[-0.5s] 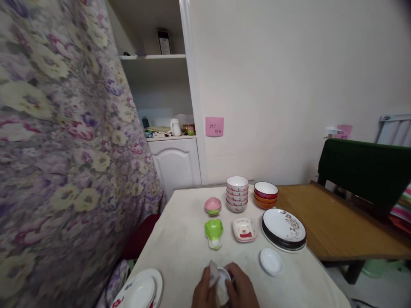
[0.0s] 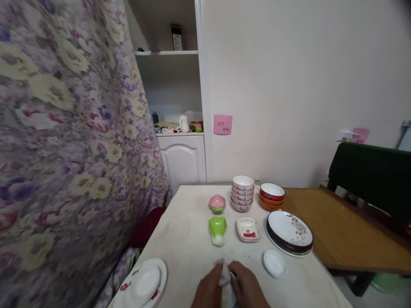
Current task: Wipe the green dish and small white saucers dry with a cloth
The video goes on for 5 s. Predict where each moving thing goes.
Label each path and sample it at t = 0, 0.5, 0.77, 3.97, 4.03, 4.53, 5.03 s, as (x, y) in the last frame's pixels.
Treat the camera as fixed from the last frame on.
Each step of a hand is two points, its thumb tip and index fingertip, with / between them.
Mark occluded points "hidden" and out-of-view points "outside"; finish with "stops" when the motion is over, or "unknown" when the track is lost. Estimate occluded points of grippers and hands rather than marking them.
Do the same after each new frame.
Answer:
small white saucer: (229, 289) (226, 277) (227, 288) (226, 277) (226, 280) (228, 281) (224, 273)
thin grayish-white cloth: (223, 275) (219, 272) (223, 275) hidden hidden hidden (214, 267)
right hand: (230, 278)/(226, 278) (229, 277)/(225, 269) (229, 282)/(224, 280) (234, 281)/(228, 272) (234, 282)/(226, 274) (233, 281)/(226, 272) (232, 278)/(228, 268)

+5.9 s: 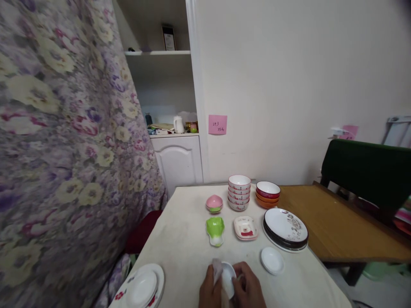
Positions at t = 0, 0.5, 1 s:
small white saucer: (227, 279) (233, 292) (232, 286)
thin grayish-white cloth: (217, 273) (226, 275) (225, 271)
left hand: (219, 275)/(219, 265) (225, 284)/(227, 269) (223, 278)/(228, 268)

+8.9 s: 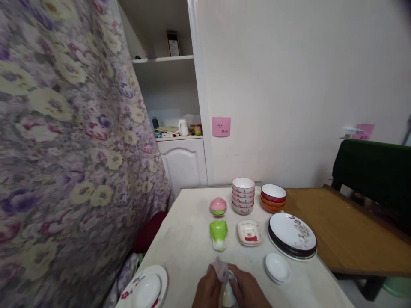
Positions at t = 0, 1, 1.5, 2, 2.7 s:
thin grayish-white cloth: (221, 271) (214, 279) (216, 280) stops
left hand: (223, 275)/(227, 275) (214, 280)/(213, 271) (219, 279)/(220, 275) (223, 284)/(226, 280) (220, 282)/(220, 272)
right hand: (228, 280)/(222, 270) (230, 280)/(227, 276) (231, 282)/(228, 284) (231, 289)/(225, 288) (231, 284)/(227, 275)

